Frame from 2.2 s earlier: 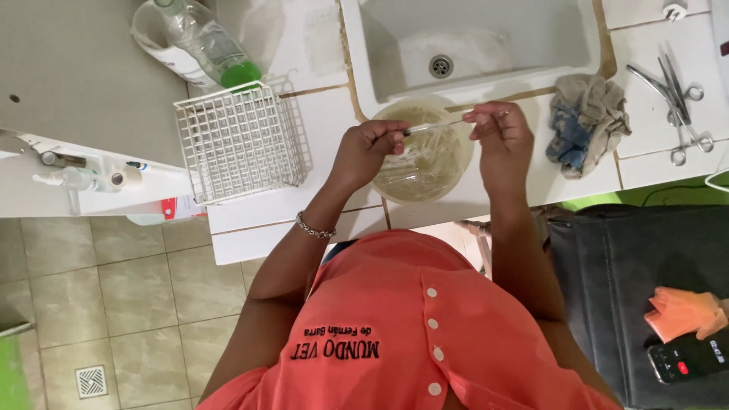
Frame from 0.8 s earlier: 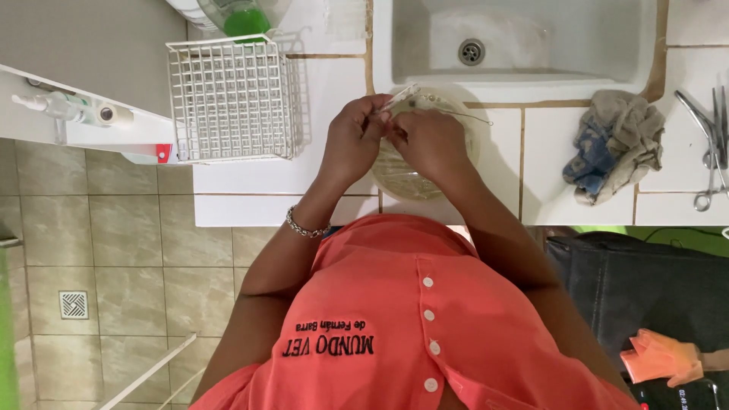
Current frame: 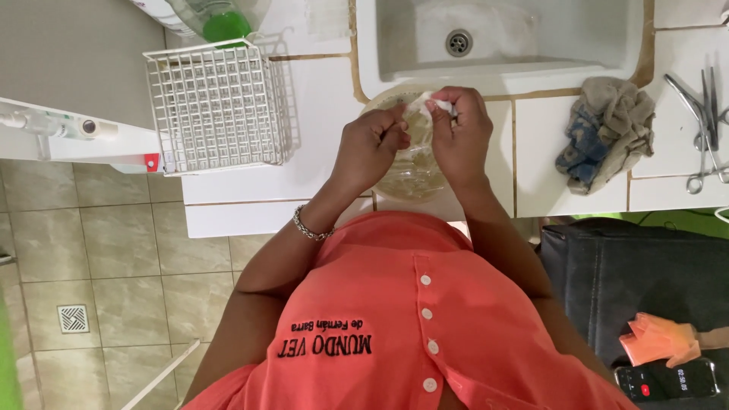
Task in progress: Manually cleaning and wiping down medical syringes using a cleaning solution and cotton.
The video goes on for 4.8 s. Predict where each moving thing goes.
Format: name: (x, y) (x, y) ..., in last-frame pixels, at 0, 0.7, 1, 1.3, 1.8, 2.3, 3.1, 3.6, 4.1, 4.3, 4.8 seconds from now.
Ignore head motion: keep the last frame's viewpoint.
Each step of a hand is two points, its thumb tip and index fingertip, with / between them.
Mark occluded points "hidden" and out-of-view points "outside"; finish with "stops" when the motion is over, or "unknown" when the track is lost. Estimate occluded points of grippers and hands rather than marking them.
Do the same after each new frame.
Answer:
white cotton wad: (433, 106) (420, 117) (417, 120) (418, 116) (402, 119) (418, 120) (424, 116) (438, 106) (426, 113) (416, 116) (408, 129)
clear syringe barrel: (412, 107) (408, 110) (406, 110) (405, 109) (390, 105) (406, 108) (407, 108) (406, 107) (407, 112) (393, 118) hidden
left hand: (400, 124)/(406, 123) (398, 126)/(403, 114) (396, 126)/(399, 112) (393, 128)/(397, 114) (375, 121)/(383, 103) (396, 122)/(400, 107) (396, 127)/(398, 111) (391, 125)/(395, 110) (400, 118)/(403, 123) (399, 121)/(394, 113) (397, 127)/(398, 123)
right hand: (433, 99)/(438, 98) (417, 114)/(420, 113) (413, 116)/(416, 115) (419, 111)/(422, 109) (404, 126)/(404, 120) (413, 115)/(415, 112) (419, 111)/(419, 110) (432, 101)/(433, 97) (423, 102)/(421, 99) (409, 118)/(412, 119) (414, 138)/(419, 127)

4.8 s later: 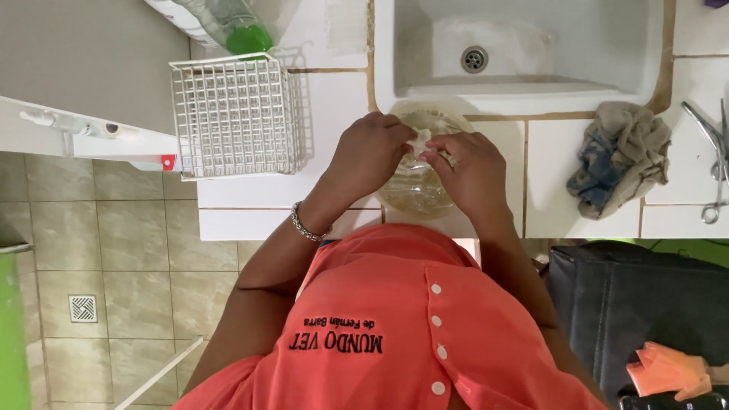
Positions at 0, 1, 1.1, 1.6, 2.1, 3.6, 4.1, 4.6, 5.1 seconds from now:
thin wire tube brush: (445, 135) (445, 135) (445, 135) (445, 135) (438, 135) (433, 137) (446, 132) (431, 138) (441, 120)
clear syringe barrel: hidden hidden hidden hidden hidden (413, 141) (396, 143) (410, 144) (390, 151)
left hand: (408, 145)/(410, 140) outside outside outside (389, 144)/(386, 149) (392, 147)/(400, 143) (380, 148)/(388, 146) (393, 150)/(400, 145) (377, 156)/(381, 146)
right hand: (424, 155)/(430, 145) (453, 129)/(452, 120) (455, 129)/(455, 120) (471, 129)/(485, 116) (443, 142)/(446, 134) (466, 126)/(464, 122) (503, 116)/(497, 111) (470, 123)/(467, 119) (477, 114)/(477, 108)

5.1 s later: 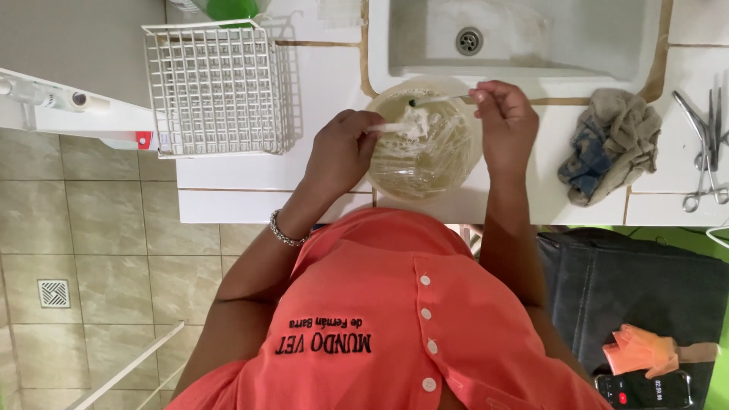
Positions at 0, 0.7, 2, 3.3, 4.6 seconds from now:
thin wire tube brush: (442, 98) hidden hidden (435, 112) (453, 112)
white cotton wad: (415, 122) (409, 117) (430, 124) (421, 112) (421, 112)
clear syringe barrel: (390, 128) (383, 114) (412, 109) hidden hidden
left hand: (375, 133)/(379, 122) (381, 116)/(390, 110) (408, 105)/(407, 98) (309, 15)/(324, 17) (386, 150)/(389, 141)
right hand: (481, 92)/(481, 84) (415, 125)/(416, 112) (439, 127)/(440, 116) (441, 131)/(440, 119) (471, 130)/(470, 114)

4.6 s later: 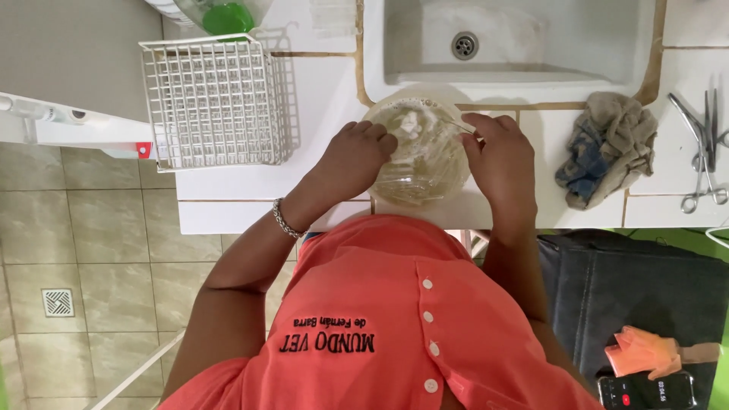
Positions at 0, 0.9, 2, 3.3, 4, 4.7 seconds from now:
thin wire tube brush: (449, 118) (460, 123) (425, 124) hidden hidden hidden
white cotton wad: (410, 123) (410, 123) (410, 123) hidden (419, 126) (422, 147)
clear syringe barrel: hidden (391, 110) (403, 120) (391, 116) (403, 115) (425, 125)
left hand: (383, 157)/(385, 149) (392, 114)/(380, 103) (409, 121)/(404, 112) (387, 124)/(390, 116) (415, 132)/(421, 113) (419, 128)/(425, 112)
right hand: (466, 136)/(466, 121) (524, 131)/(516, 130) (469, 133)/(463, 133) (406, 133)/(405, 117) (423, 113)/(412, 110) (424, 151)/(426, 138)

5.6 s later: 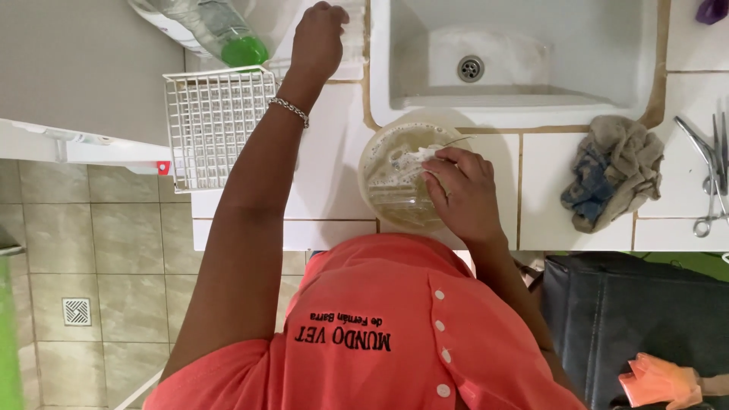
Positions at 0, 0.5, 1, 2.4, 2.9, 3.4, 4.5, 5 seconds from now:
thin wire tube brush: (439, 148) (439, 148) (439, 148) (435, 148) (453, 148) (429, 143) (413, 135) (413, 135)
clear syringe barrel: hidden hidden hidden (396, 150) (388, 136) (396, 142) (400, 146) (399, 138)
left hand: (320, 36)/(343, 22) (321, 48)/(345, 28) (390, 170)/(389, 168) (394, 155)/(395, 128) (382, 136)/(374, 124) (396, 144)/(392, 137) (395, 151)/(407, 145) (393, 152)/(394, 128)
right hand: (429, 176)/(427, 164) (446, 168)/(443, 157) (444, 163)/(441, 144) (456, 135)/(454, 134) (516, 149)/(517, 151) (495, 146)/(496, 151) (449, 150)/(453, 142) (421, 148)/(428, 125)

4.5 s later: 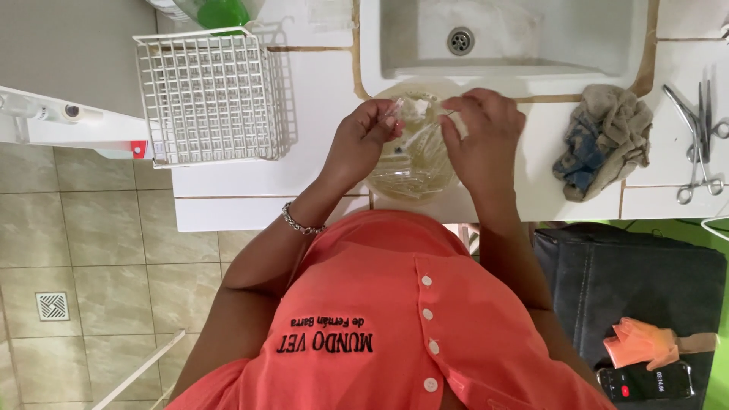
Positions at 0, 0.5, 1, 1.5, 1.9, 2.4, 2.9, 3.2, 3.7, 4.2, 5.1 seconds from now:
thin wire tube brush: (424, 130) (424, 130) (424, 130) (424, 130) (424, 130) (424, 130) (424, 130) (424, 130) (424, 130) (399, 116) (412, 102)
white cotton wad: (416, 109) (412, 105) (424, 115) (384, 94) stops
clear syringe barrel: (393, 112) (392, 105) (415, 109) (271, 167) (238, 181) (236, 13) hidden hidden hidden hidden hidden
left hand: (388, 117)/(400, 111) (386, 119)/(385, 95) (405, 136)/(412, 113) (271, 170)/(267, 163) (239, 184)/(229, 180) (232, 23)/(239, 4) outside outside (357, 75)/(363, 67) (361, 166)/(361, 160) (362, 139)/(365, 129)
right hand: (443, 116)/(447, 107) (415, 112)/(422, 87) (425, 116)/(418, 109) (277, 164)/(278, 162) (248, 178)/(248, 166) (346, 99)/(337, 94) (403, 102)/(395, 96) (405, 103)/(399, 96) (429, 88)/(444, 61) (419, 99)/(428, 82) (445, 97)/(444, 95)

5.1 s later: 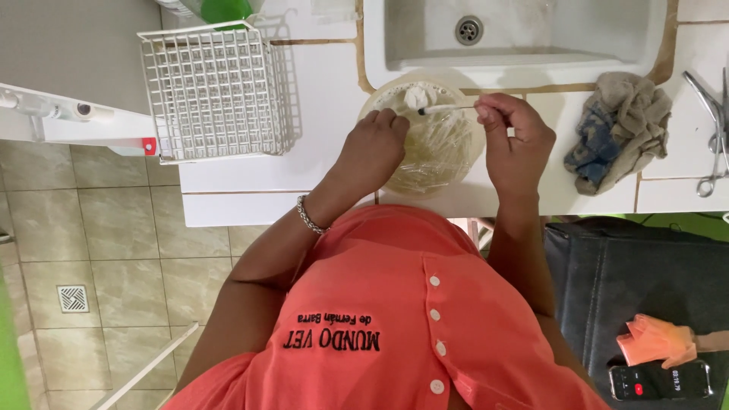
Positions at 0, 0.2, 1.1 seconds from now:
thin wire tube brush: (450, 108) (472, 110) (441, 119)
clear syringe barrel: hidden (407, 115) (424, 124)
left hand: (392, 143)/(395, 133) (402, 136)/(402, 124) (410, 133)/(416, 121)
right hand: (484, 103)/(483, 100) (531, 97)/(534, 93) (479, 103)/(481, 102)

